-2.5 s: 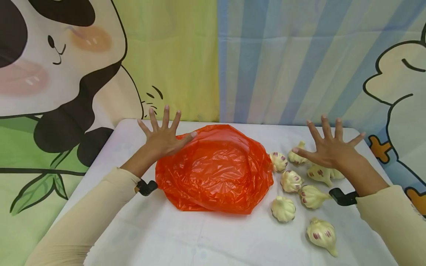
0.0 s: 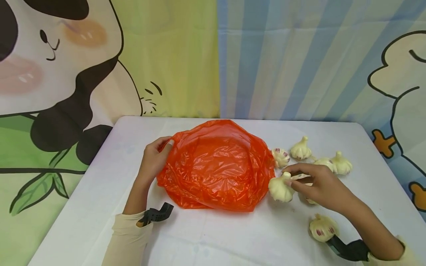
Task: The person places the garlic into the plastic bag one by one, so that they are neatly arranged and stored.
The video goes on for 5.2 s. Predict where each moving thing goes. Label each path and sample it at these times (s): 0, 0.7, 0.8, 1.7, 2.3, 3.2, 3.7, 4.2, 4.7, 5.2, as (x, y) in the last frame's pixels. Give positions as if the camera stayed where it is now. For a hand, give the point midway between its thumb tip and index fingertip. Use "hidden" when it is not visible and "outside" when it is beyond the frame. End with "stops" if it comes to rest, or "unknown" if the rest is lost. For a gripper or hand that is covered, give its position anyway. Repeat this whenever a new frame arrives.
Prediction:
white garlic bulb: (281, 189) (267, 154) (263, 152) (233, 146) (218, 144) (212, 139) stops
right hand: (283, 180) (274, 144) (269, 142) (234, 137) (217, 134) (212, 131) (211, 132) (211, 128) (210, 129) (227, 135)

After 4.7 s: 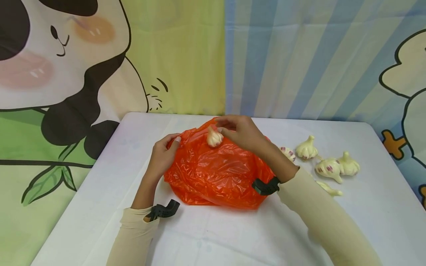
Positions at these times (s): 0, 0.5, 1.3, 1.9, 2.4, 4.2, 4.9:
purple-streaked garlic bulb: (325, 188) (325, 188) (325, 188) (325, 188) (325, 188) (319, 189) (296, 169)
right hand: (215, 126) (232, 133) (286, 146) (325, 166) (339, 180) (336, 178) (313, 157)

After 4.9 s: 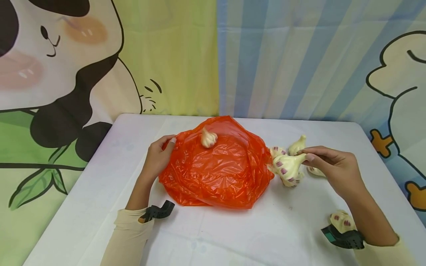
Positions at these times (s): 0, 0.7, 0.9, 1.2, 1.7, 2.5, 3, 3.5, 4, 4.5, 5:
purple-streaked garlic bulb: (288, 167) (257, 154) (249, 149) (240, 145) (231, 141) (223, 143) (225, 142) (225, 141) stops
right hand: (305, 156) (269, 142) (261, 138) (251, 133) (240, 130) (225, 131) (227, 129) (228, 128) (228, 128) (229, 126) (232, 124)

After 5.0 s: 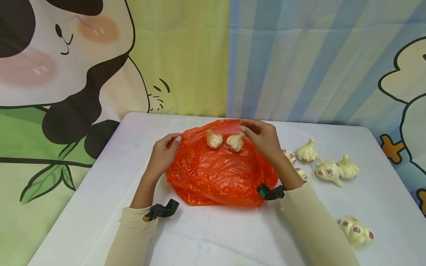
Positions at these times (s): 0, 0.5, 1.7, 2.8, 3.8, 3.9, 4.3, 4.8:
right hand: (240, 125) (253, 124) (307, 155) (345, 197) (349, 229) (349, 230) (347, 231) (350, 228)

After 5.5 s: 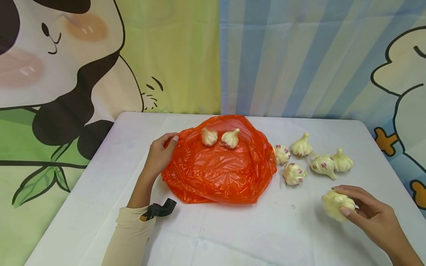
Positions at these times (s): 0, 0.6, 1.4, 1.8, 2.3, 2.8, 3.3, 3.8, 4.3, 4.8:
purple-streaked garlic bulb: (338, 205) (317, 189) (292, 171) (277, 160) (254, 149) (239, 142) (229, 137) (216, 140) (209, 142) (203, 153)
right hand: (337, 197) (320, 182) (297, 165) (281, 153) (257, 143) (241, 135) (231, 130) (216, 134) (208, 136) (200, 145)

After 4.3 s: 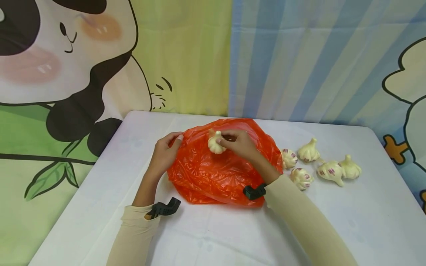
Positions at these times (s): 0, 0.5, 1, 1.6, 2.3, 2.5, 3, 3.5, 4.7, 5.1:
purple-streaked garlic bulb: (217, 143) (210, 154) (205, 156) (208, 158) stops
right hand: (215, 137) (207, 146) (204, 149) (204, 148) (215, 141) (220, 140) (233, 142) (262, 144) (316, 172) (313, 176)

